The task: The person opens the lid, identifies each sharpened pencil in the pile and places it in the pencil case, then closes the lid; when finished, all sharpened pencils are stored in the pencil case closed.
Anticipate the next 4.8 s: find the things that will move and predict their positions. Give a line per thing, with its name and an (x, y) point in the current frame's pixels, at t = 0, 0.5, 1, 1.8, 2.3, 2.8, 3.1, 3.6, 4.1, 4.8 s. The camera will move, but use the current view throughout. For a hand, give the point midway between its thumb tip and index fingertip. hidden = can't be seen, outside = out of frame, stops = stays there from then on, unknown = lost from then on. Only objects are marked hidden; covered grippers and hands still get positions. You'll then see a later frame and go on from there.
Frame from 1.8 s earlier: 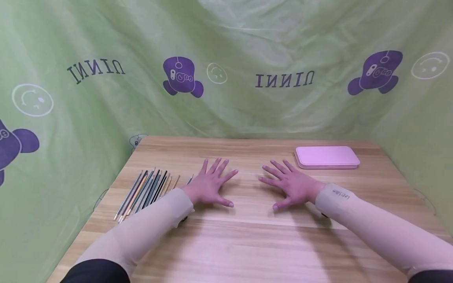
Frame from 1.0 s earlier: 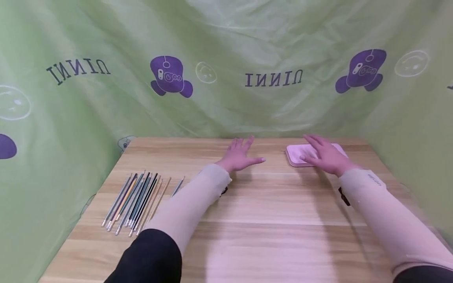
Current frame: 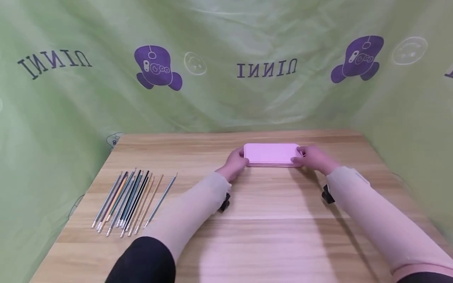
pink pencil case: (273, 155) (249, 177) (233, 192) (232, 188) (233, 189) (239, 188) (240, 184) stops
left hand: (246, 155) (220, 181) (208, 195) (208, 187) (208, 189) (213, 196) (214, 196) (209, 191) (169, 181) (163, 192)
right hand: (295, 155) (273, 178) (253, 198) (243, 195) (242, 191) (238, 161) (238, 150) (269, 177) (266, 193) (266, 193)

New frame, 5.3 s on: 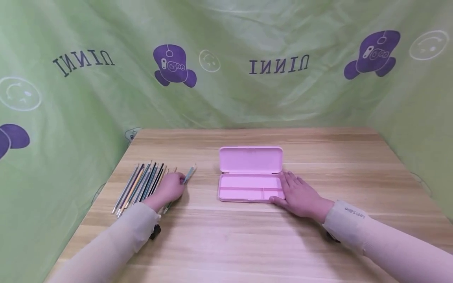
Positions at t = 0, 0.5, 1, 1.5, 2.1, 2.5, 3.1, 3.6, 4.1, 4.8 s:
teal pencil: (180, 187) (198, 170) (241, 163) (249, 178) (251, 184) stops
left hand: (182, 183) (200, 163) (247, 161) (254, 178) (256, 184) (244, 173) (163, 154) (161, 177) (163, 179) (165, 178)

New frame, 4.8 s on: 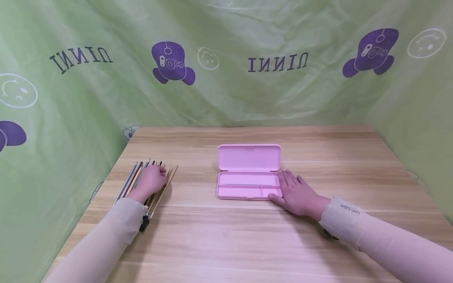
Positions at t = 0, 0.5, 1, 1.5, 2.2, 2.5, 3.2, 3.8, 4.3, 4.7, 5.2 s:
tan wooden pencil: (161, 193) (161, 183) (159, 161) (182, 153) (236, 164) (245, 170) (248, 180) (249, 177) stops
left hand: (163, 176) (163, 167) (157, 151) (184, 145) (244, 164) (253, 170) (257, 181) (227, 161) (157, 150) (125, 160) (121, 181)

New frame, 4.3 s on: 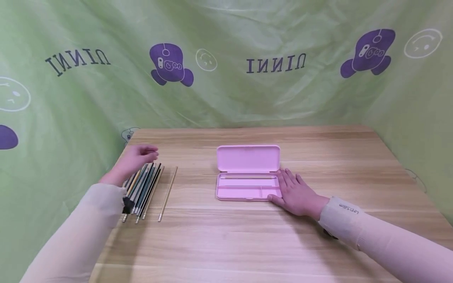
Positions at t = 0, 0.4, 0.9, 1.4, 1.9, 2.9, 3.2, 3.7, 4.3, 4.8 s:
teal pencil: (123, 188) (123, 188) (123, 188) (124, 189) (123, 189) (128, 177) (155, 160) (202, 147) (241, 165) (247, 174)
left hand: (156, 152) (123, 163) (120, 184) (123, 188) (122, 189) (130, 173) (158, 160) (203, 149) (242, 166) (249, 175)

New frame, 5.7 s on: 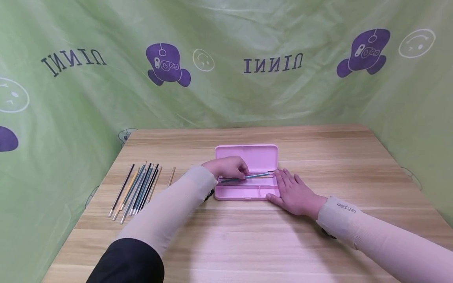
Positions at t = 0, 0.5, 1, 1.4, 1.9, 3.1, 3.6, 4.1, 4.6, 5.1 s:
orange pencil: (126, 194) (126, 194) (126, 194) (126, 194) (126, 194) (126, 192) (129, 175) (161, 156) (204, 149) (236, 162)
left hand: (247, 179) (236, 166) (169, 149) (135, 165) (128, 181) (127, 181) (125, 164) (162, 148) (207, 142) (240, 159)

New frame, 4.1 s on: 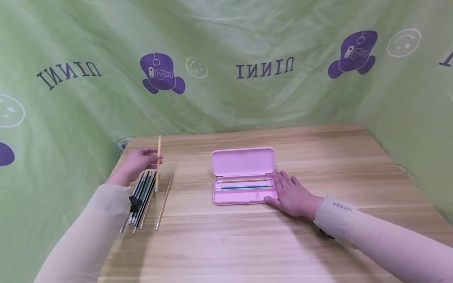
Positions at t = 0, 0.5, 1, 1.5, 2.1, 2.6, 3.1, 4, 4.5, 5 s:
orange pencil: (158, 163) (200, 155) (232, 166) (242, 177) (243, 182) stops
left hand: (159, 154) (203, 147) (236, 162) (251, 176) (242, 167) (170, 157) (127, 181) unknown

